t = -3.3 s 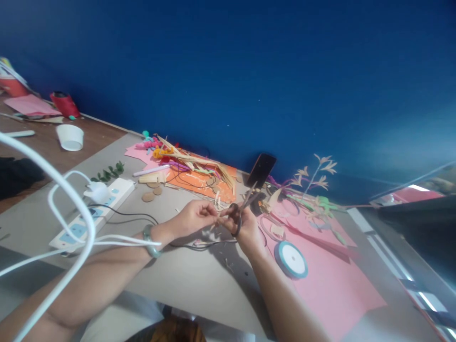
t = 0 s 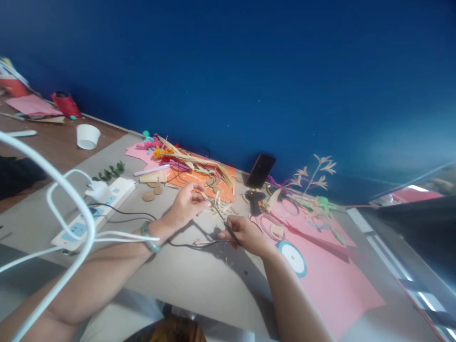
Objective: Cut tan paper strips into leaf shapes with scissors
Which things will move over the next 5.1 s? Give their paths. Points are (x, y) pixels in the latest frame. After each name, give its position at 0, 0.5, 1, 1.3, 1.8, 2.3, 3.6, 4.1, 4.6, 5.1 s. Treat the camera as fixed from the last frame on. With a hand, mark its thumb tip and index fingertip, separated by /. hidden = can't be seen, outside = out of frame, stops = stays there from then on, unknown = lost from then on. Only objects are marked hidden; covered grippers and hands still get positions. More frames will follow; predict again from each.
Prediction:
black-handled scissors: (227, 224) (230, 215) (233, 211) (235, 209) (237, 207) (239, 207) (223, 222) (223, 222) (224, 219) (241, 208)
small tan paper strip: (207, 197) (181, 196) (175, 201) (171, 203) (165, 208) stops
small tan paper strip: hidden (181, 213) (184, 212) (193, 195) (215, 208) (218, 210) (213, 200) (213, 200) (212, 199) (219, 214)
left hand: (213, 204)/(204, 192) (182, 192)/(188, 188) (177, 213)/(180, 209) (188, 201)/(189, 201) (207, 208)/(205, 210) (215, 208)/(214, 206) (213, 202)/(211, 205) (214, 202)/(210, 205) (212, 203)/(209, 205) (215, 217)/(216, 218)
right hand: (218, 235)/(234, 234) (220, 221)/(235, 224) (228, 214)/(239, 218) (230, 214)/(237, 214) (225, 210)/(234, 212) (221, 218)/(229, 215) (212, 229)/(223, 230) (213, 227)/(224, 231) (214, 223)/(227, 228) (222, 215)/(232, 213)

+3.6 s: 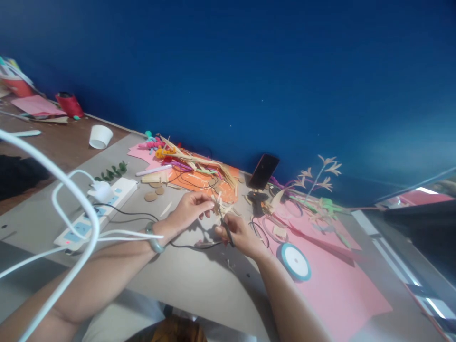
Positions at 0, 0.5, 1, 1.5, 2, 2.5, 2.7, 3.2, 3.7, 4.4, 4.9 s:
black-handled scissors: (225, 223) (225, 223) (226, 221) (244, 209) (245, 209) (245, 209) (243, 210) (234, 221) (228, 225) stops
small tan paper strip: (215, 201) (215, 201) (214, 200) (222, 215) (222, 221) (221, 216) (219, 214) (209, 196) stops
left hand: (215, 204)/(213, 206) (216, 203)/(212, 206) (215, 204)/(211, 206) (218, 219)/(218, 219) (222, 227)/(219, 228) (219, 218)/(217, 219) (222, 216)/(216, 217) (214, 201)/(210, 205) stops
right hand: (214, 230)/(225, 232) (215, 229)/(227, 233) (217, 224)/(230, 230) (225, 216)/(235, 214) (225, 218)/(235, 214) (225, 217)/(235, 214) (222, 218)/(234, 215) (223, 223)/(232, 223) (217, 235)/(230, 232) (220, 234)/(231, 234) (220, 232)/(235, 232)

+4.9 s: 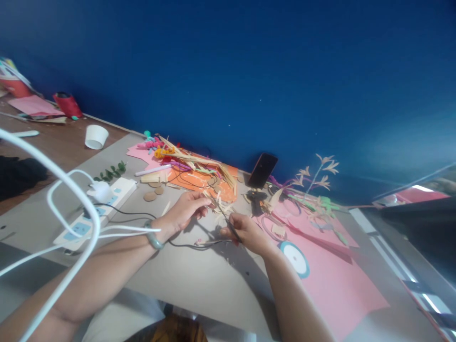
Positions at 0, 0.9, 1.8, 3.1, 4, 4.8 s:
black-handled scissors: (228, 223) (227, 226) (227, 225) (242, 208) (226, 224) (225, 225)
small tan paper strip: (209, 198) (215, 206) (215, 205) (220, 214) (209, 197) (209, 198)
left hand: (212, 201)/(211, 206) (214, 208)/(212, 215) (213, 208)/(213, 215) (220, 218)/(215, 217) (209, 201)/(209, 204) (209, 202)/(205, 205)
right hand: (220, 231)/(234, 231) (218, 234)/(229, 232) (217, 237)/(232, 233) (223, 214)/(232, 213) (215, 230)/(227, 230) (215, 234)/(229, 232)

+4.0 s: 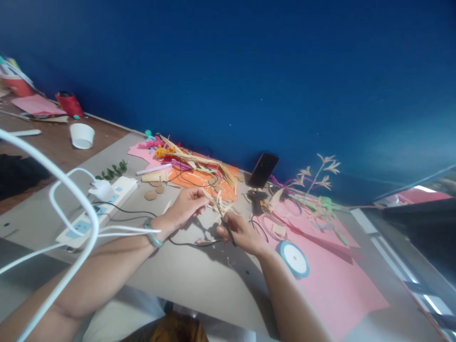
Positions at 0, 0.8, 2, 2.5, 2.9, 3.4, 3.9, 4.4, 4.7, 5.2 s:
black-handled scissors: (226, 223) (226, 224) (243, 207) (232, 225) (231, 228) (232, 228) (241, 208) (247, 207) (249, 205) (245, 207)
small tan paper strip: (209, 197) (210, 197) (220, 210) (217, 206) (216, 207) (216, 207) (220, 213) (223, 215) stops
left hand: (210, 200)/(209, 203) (210, 201)/(205, 204) (220, 212)/(214, 217) (215, 209)/(214, 215) (213, 211)/(213, 217) (214, 212)/(214, 217) (219, 212)/(213, 221) (220, 216)/(217, 222) (219, 229)/(223, 229) (221, 221)/(218, 225)
right hand: (216, 229)/(227, 229) (216, 233)/(229, 231) (223, 215)/(233, 213) (224, 235)/(234, 231) (225, 241)/(236, 235) (224, 239)/(238, 234) (223, 221)/(231, 215) (228, 215)/(237, 212) (230, 214)/(238, 210) (226, 217)/(233, 214)

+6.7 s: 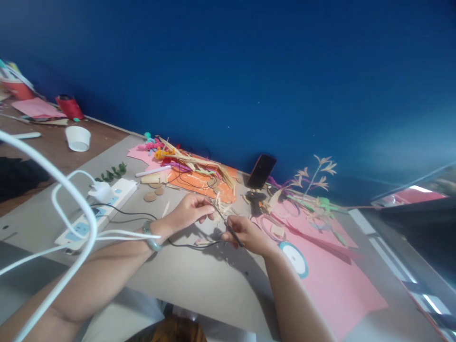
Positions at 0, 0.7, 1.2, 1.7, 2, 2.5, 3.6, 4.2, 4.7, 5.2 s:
black-handled scissors: (228, 226) (237, 209) (243, 204) (242, 204) (241, 204) (242, 204) (241, 205) (229, 210) (235, 206) (235, 207)
small tan paper strip: (215, 206) (184, 214) hidden hidden hidden hidden hidden hidden (177, 198) (177, 198)
small tan paper strip: hidden hidden hidden hidden hidden (208, 193) (184, 195) (212, 207) (214, 212) (216, 211)
left hand: (214, 210)/(213, 214) (172, 206)/(174, 206) (198, 202)/(205, 198) (205, 198)/(203, 202) (195, 204)/(193, 206) (205, 199)/(202, 203) (177, 199)/(181, 202) (205, 210)/(209, 210) (210, 217)/(211, 216) (216, 211)/(215, 212)
right hand: (221, 237)/(234, 233) (227, 211)/(238, 215) (236, 205)/(244, 211) (236, 205)/(243, 211) (236, 206)/(244, 211) (235, 206)/(243, 211) (235, 207)/(243, 211) (227, 217)/(230, 213) (227, 212)/(232, 209) (220, 214)/(228, 210)

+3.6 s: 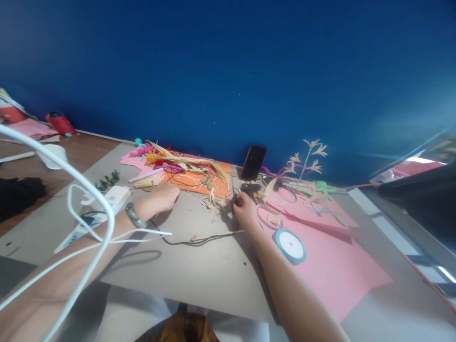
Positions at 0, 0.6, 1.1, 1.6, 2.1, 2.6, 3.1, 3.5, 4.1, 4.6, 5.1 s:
black-handled scissors: (234, 198) (222, 205) (227, 200) (227, 200) (227, 200) (225, 200) (214, 212) (214, 212) (213, 212) (219, 212) (229, 200)
small tan paper strip: (178, 195) (206, 203) (208, 207) (209, 207) (209, 206) (210, 201) (205, 191) (205, 192) (205, 192) (205, 193) (210, 210)
left hand: (172, 200)/(175, 202) (199, 207)/(204, 207) (204, 213)/(205, 212) (208, 206)/(208, 208) (208, 207)/(207, 210) (209, 205)/(208, 209) (203, 196)/(204, 198) (204, 196)/(203, 199) (204, 196)/(203, 200) (203, 198)/(202, 199) (205, 212)/(208, 213)
right hand: (228, 201)/(237, 204) (222, 211)/(224, 207) (221, 206)/(225, 203) (212, 208)/(220, 205) (212, 207)/(221, 204) (209, 210)/(219, 208) (204, 221)/(217, 218) (202, 220)/(216, 219) (203, 219)/(217, 219) (211, 224)/(223, 220) (212, 213)/(222, 206)

